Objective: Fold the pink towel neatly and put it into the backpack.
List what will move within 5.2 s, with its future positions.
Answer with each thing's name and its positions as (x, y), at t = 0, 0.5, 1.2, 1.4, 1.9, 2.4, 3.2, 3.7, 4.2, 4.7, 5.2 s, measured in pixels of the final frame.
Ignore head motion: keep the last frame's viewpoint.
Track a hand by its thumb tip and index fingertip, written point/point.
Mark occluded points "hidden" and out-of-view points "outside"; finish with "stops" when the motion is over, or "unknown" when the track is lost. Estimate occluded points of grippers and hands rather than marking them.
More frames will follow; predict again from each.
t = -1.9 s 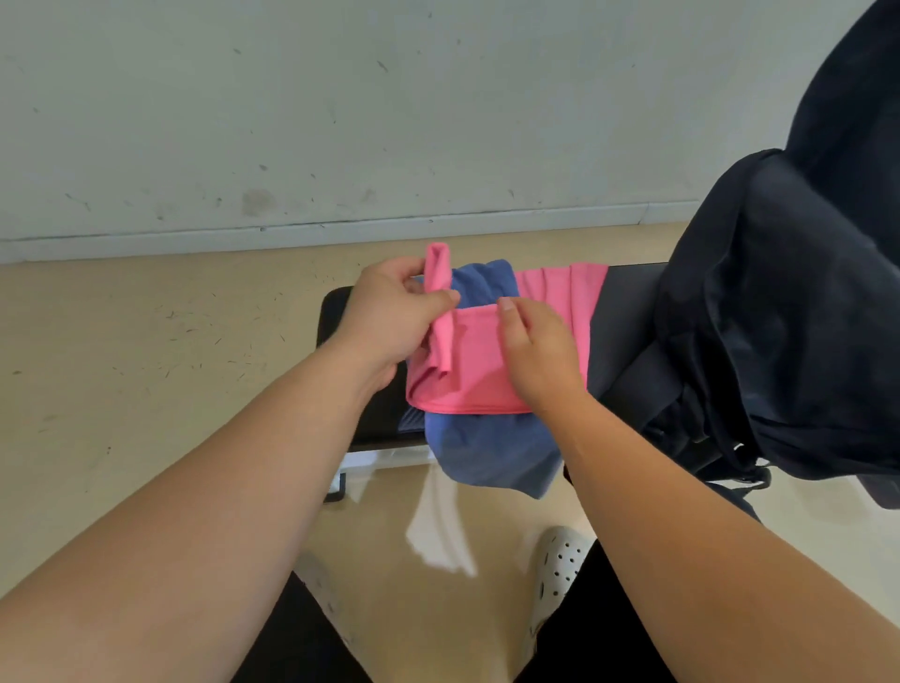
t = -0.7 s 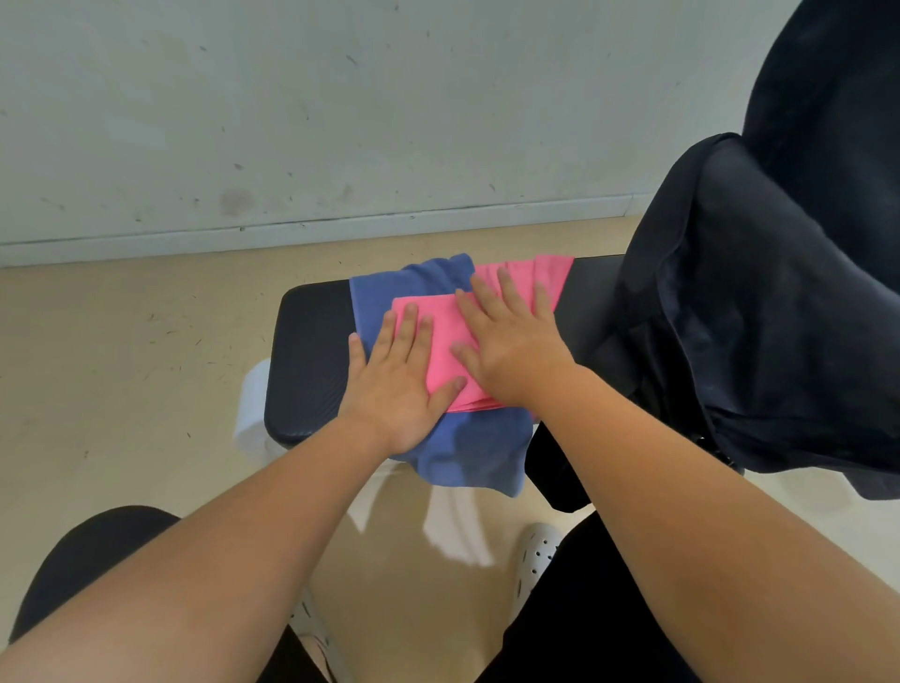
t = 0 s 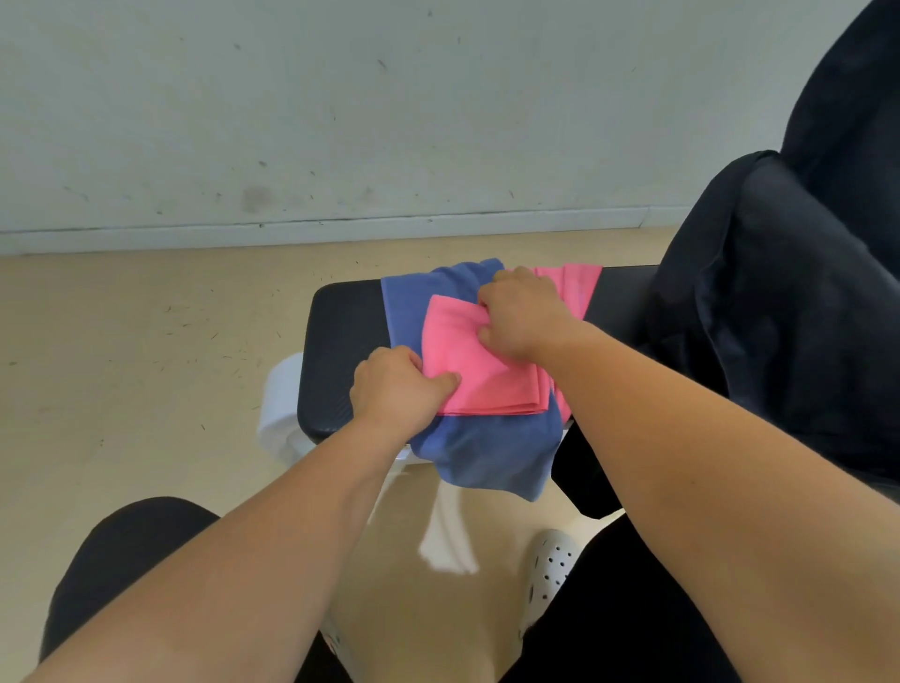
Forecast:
folded pink towel: (481, 360) (364, 345) (355, 382) (355, 363) (356, 365) (345, 368) (361, 366) (383, 361) (688, 250) outside outside
black backpack: (802, 289) (802, 289) (802, 289) (802, 289) (802, 289) (802, 289) (802, 289) (802, 289) (802, 289) (722, 327) (713, 314)
left hand: (456, 375)/(420, 392) (320, 305)/(294, 287) (353, 396)/(340, 308) (351, 358)/(329, 329) (358, 397)/(349, 334) (340, 388)/(343, 333) (355, 345)/(343, 304) (366, 371)/(363, 349) (627, 264)/(593, 209) (880, 413)/outside (788, 457)/(858, 377)
right hand: (486, 321)/(488, 309) (402, 324)/(430, 299) (374, 384)/(388, 339) (385, 345)/(386, 320) (380, 403)/(392, 350) (365, 344)/(380, 297) (371, 347)/(384, 309) (407, 366)/(415, 347) (684, 245)/(694, 235) outside outside

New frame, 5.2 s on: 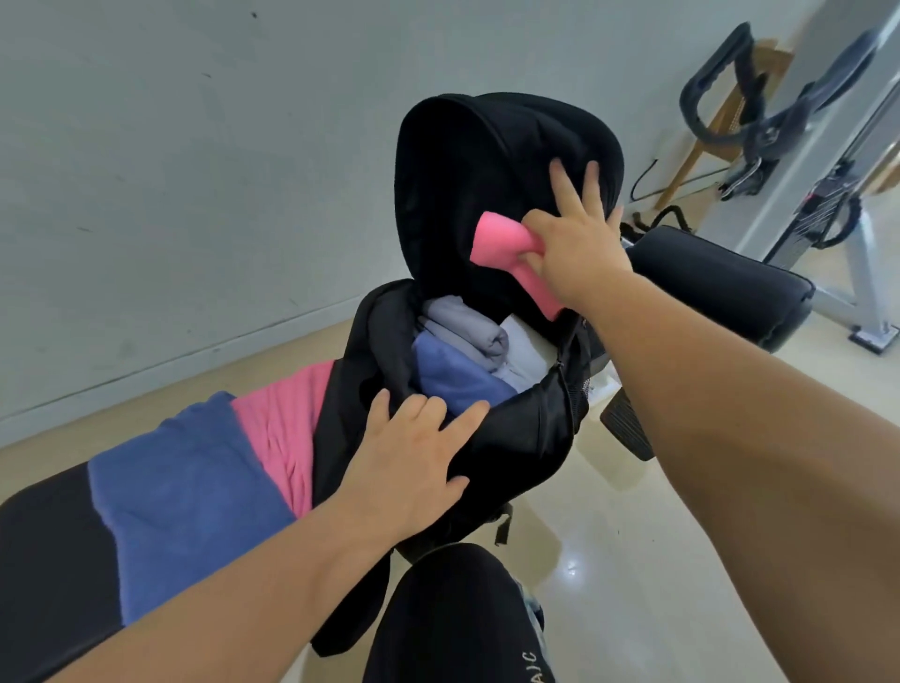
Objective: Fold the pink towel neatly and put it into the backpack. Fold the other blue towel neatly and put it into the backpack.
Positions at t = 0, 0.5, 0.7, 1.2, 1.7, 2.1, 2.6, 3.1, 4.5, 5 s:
folded pink towel: (512, 256) (475, 328) (508, 345) (498, 347) (501, 352) (510, 358) (522, 333) (524, 348) stops
blue towel: (183, 500) (183, 500) (183, 500) (183, 500) (183, 500) (183, 500) (183, 500) (169, 519) (57, 593) outside
black backpack: (471, 352) (472, 348) (468, 352) (462, 348) (463, 350) (465, 347) (475, 349) (503, 344) stops
left hand: (464, 481)/(476, 400) (471, 460)/(481, 385) (465, 469)/(475, 389) (462, 475)/(478, 397) (469, 470)/(486, 391) (436, 449)/(449, 401) (400, 456)/(403, 386) (211, 566)/(204, 495) (70, 568)/(72, 579) outside
right hand: (524, 252)/(530, 242) (478, 322)/(483, 291) (521, 330)/(511, 305) (506, 387)/(482, 325) (489, 391)/(488, 324) (452, 389)/(495, 353) (424, 342)/(459, 310) (193, 507)/(214, 448) (125, 565)/(126, 596) outside/(66, 561)

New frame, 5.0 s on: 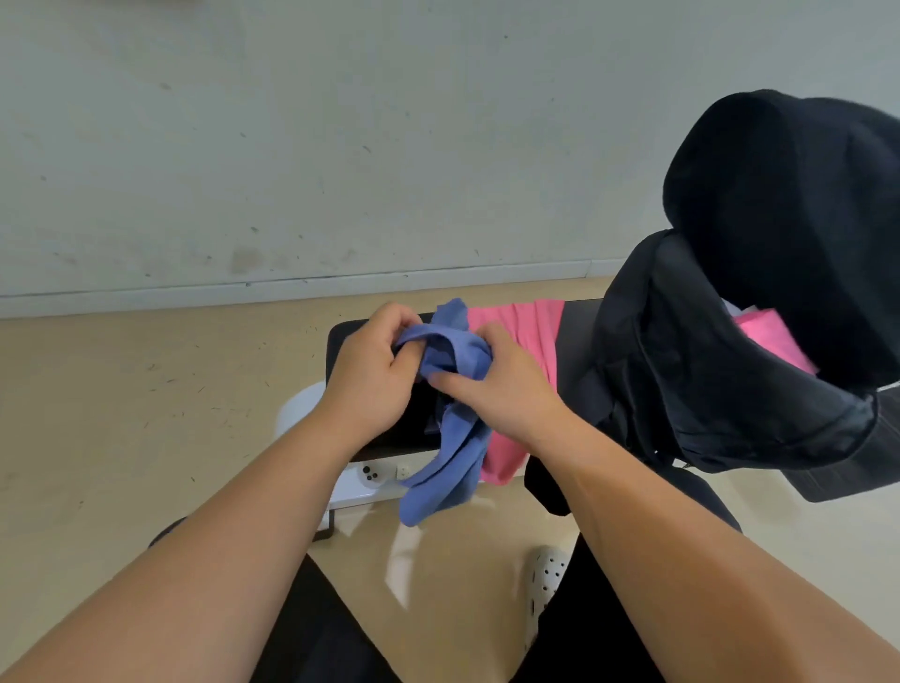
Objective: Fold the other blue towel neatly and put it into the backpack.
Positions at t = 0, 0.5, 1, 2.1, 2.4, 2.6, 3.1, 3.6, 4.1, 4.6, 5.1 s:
blue towel: (453, 401) (400, 426) (407, 453) (445, 387) (445, 364) (453, 372) (435, 380) stops
left hand: (414, 339)/(422, 342) (361, 286)/(358, 300) (290, 382)/(272, 415) (369, 315)/(347, 303) (455, 368)/(430, 330) (471, 392)/(445, 348) (412, 382)/(390, 355) (281, 426)/(271, 431) (293, 445)/(294, 442) (232, 428)/(236, 415) (387, 337)/(401, 325)
right hand: (439, 371)/(466, 361) (547, 357)/(532, 364) (534, 371)/(532, 389) (496, 290)/(512, 277) (470, 343)/(491, 305) (491, 366)/(521, 329) (463, 374)/(498, 332) (333, 402)/(344, 358) (333, 402)/(343, 357) (333, 403)/(343, 358) (420, 304)/(400, 325)

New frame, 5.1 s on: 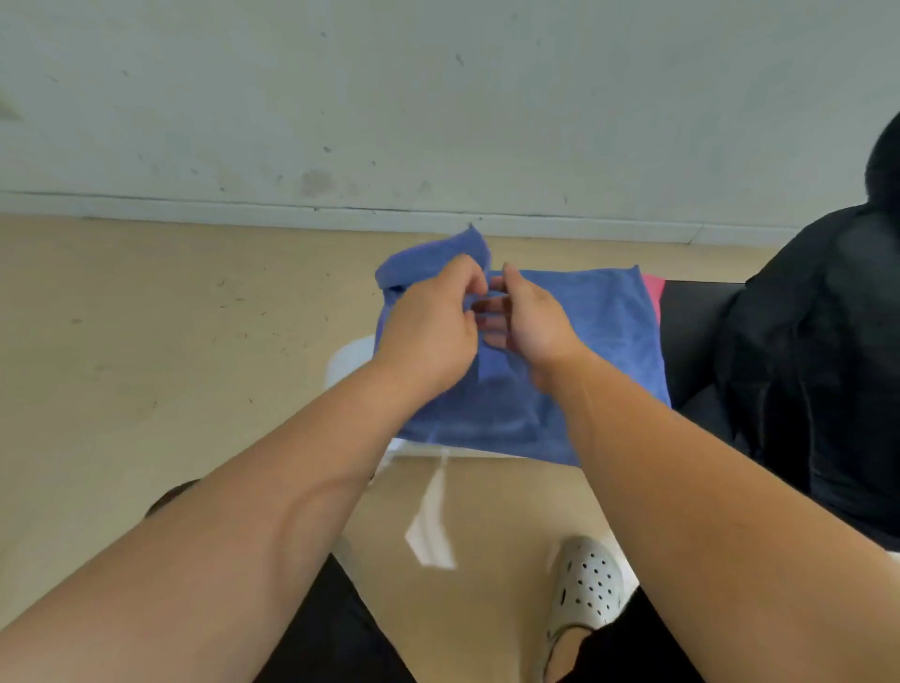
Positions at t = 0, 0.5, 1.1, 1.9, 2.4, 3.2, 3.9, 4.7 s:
blue towel: (513, 369) (524, 372) (444, 364) (467, 352) (506, 361) (524, 363) (518, 346) (477, 358)
left hand: (460, 307)/(479, 294) (472, 417)/(442, 383) (321, 367)/(311, 362) (396, 392)/(395, 379) (490, 439)/(504, 437) (452, 368)/(423, 340) (394, 409)/(378, 395) (481, 412)/(458, 398)
right hand: (504, 268)/(475, 289) (483, 304)/(487, 331) (350, 202)/(366, 229) (437, 178)/(425, 186) (538, 308)/(539, 276) (483, 352)/(496, 304) (378, 322)/(408, 300) (507, 315)/(518, 290)

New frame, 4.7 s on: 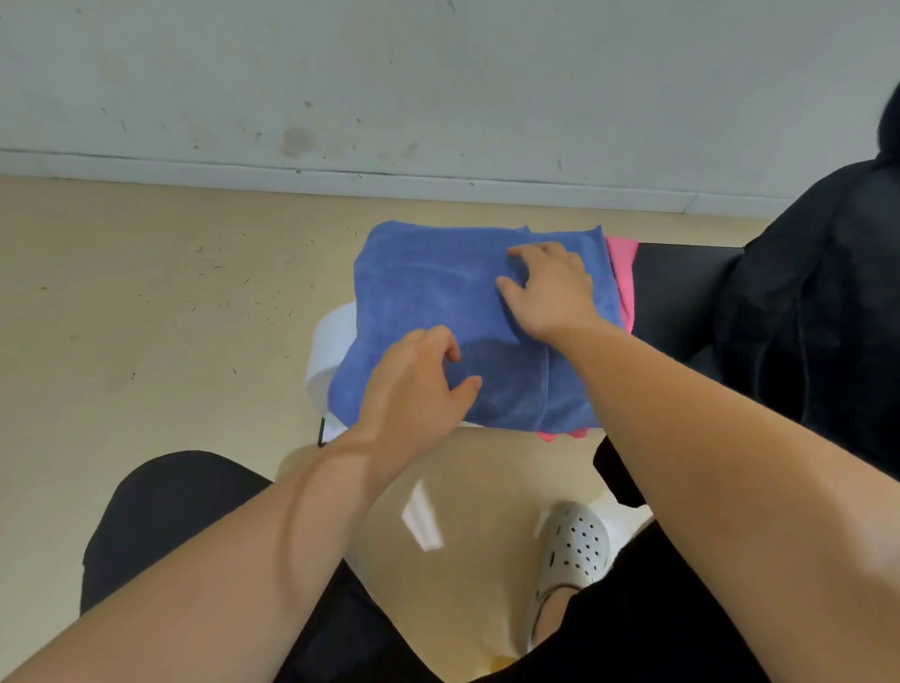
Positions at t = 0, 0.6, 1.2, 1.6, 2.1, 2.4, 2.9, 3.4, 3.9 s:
blue towel: (471, 321) (489, 322) (489, 325) (487, 325) (486, 324) (495, 321) (504, 330) (516, 330) (511, 334)
left hand: (476, 376)/(452, 362) (480, 422)/(503, 397) (504, 424)/(504, 393) (518, 414)/(512, 392) (517, 402)/(517, 403) (551, 382)/(536, 399) (599, 406)/(584, 414) (642, 403)/(597, 405) (502, 283)/(473, 242)
right hand: (503, 277)/(514, 251) (533, 306)/(528, 276) (532, 309)/(526, 276) (530, 309)/(525, 274) (521, 282)/(525, 289) (565, 264)/(548, 227) (605, 316)/(589, 290) (605, 305)/(603, 292) (570, 251)/(566, 252)

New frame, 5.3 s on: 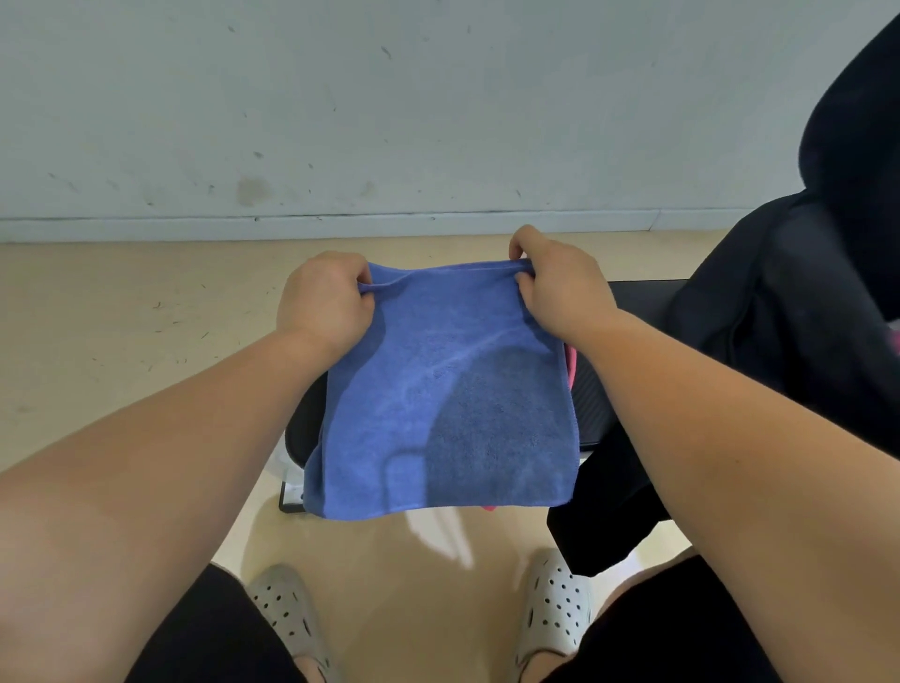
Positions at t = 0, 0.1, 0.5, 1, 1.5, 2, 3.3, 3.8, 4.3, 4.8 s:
blue towel: (447, 387) (447, 384) (440, 404) (387, 545) (393, 544) (418, 418) (415, 385) (406, 388) (419, 382) (419, 385)
left hand: (355, 287)/(361, 290) (351, 282)/(365, 269) (290, 295)/(255, 319) (110, 357)/outside (197, 420)/(207, 387) (276, 311)/(275, 299) (269, 428)/(284, 417) (336, 384)/(325, 360) (384, 410)/(348, 346) (309, 369)/(287, 346)
right hand: (534, 271)/(520, 261) (534, 267)/(519, 260) (558, 295)/(561, 289) (684, 396)/(671, 386) (626, 439)/(623, 421) (555, 308)/(553, 302) (543, 438)/(550, 439) (446, 382)/(474, 369) (412, 397)/(448, 326) (405, 404)/(441, 332)

